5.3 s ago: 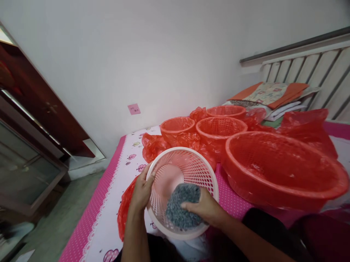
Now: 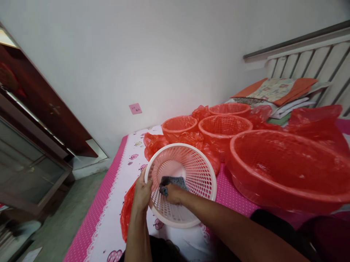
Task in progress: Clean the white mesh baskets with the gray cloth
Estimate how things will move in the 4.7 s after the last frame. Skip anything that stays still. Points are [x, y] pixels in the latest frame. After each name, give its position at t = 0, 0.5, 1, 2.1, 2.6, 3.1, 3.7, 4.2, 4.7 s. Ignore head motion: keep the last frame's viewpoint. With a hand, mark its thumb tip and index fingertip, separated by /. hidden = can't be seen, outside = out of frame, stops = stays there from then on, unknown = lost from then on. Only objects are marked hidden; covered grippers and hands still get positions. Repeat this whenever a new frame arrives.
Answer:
gray cloth: [173, 185] [172, 185] [171, 185] hidden [177, 197] [177, 199] [188, 198] [186, 200] [174, 204]
left hand: [153, 178]/[152, 164] [155, 174]/[154, 163] [156, 172]/[155, 163] [155, 172]/[155, 164] [154, 173]/[154, 164] [155, 173]/[154, 164] [155, 173]/[154, 164] [157, 172]/[155, 164] [152, 176]/[152, 165]

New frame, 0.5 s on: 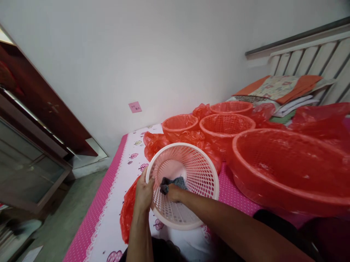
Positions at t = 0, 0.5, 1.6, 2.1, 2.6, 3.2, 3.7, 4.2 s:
gray cloth: [173, 185] [172, 186] hidden [178, 198] [178, 200] [189, 199] [187, 201] [175, 206]

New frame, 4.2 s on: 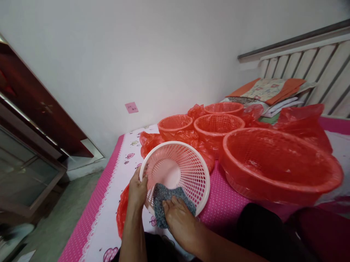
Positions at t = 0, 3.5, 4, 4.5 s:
gray cloth: [170, 202] hidden [168, 188] [173, 201]

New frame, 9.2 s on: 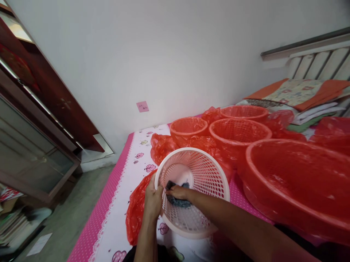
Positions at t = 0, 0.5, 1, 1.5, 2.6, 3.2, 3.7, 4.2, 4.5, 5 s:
gray cloth: [177, 195] [177, 194] [179, 200] [181, 210] [204, 187] hidden hidden [185, 196] [186, 196] [183, 189]

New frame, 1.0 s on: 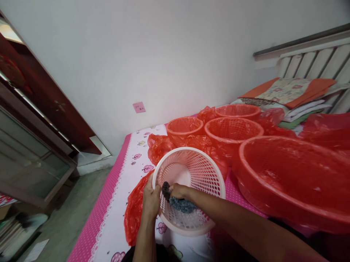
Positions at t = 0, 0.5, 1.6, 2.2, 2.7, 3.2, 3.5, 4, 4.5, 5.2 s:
gray cloth: [176, 200] [179, 209] [200, 186] hidden hidden [183, 195] [183, 195] [181, 189] [178, 192] [181, 184]

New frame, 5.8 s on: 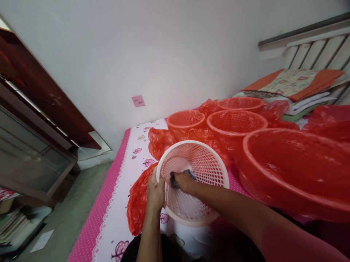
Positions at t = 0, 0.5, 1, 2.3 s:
white mesh basket: [192, 183] [192, 184] [192, 183] [185, 182]
gray cloth: [179, 178] [177, 183] [178, 185] [179, 202]
right hand: [174, 185]/[174, 178] [174, 190]/[175, 185] [175, 193]/[177, 191] [185, 229]/[180, 201]

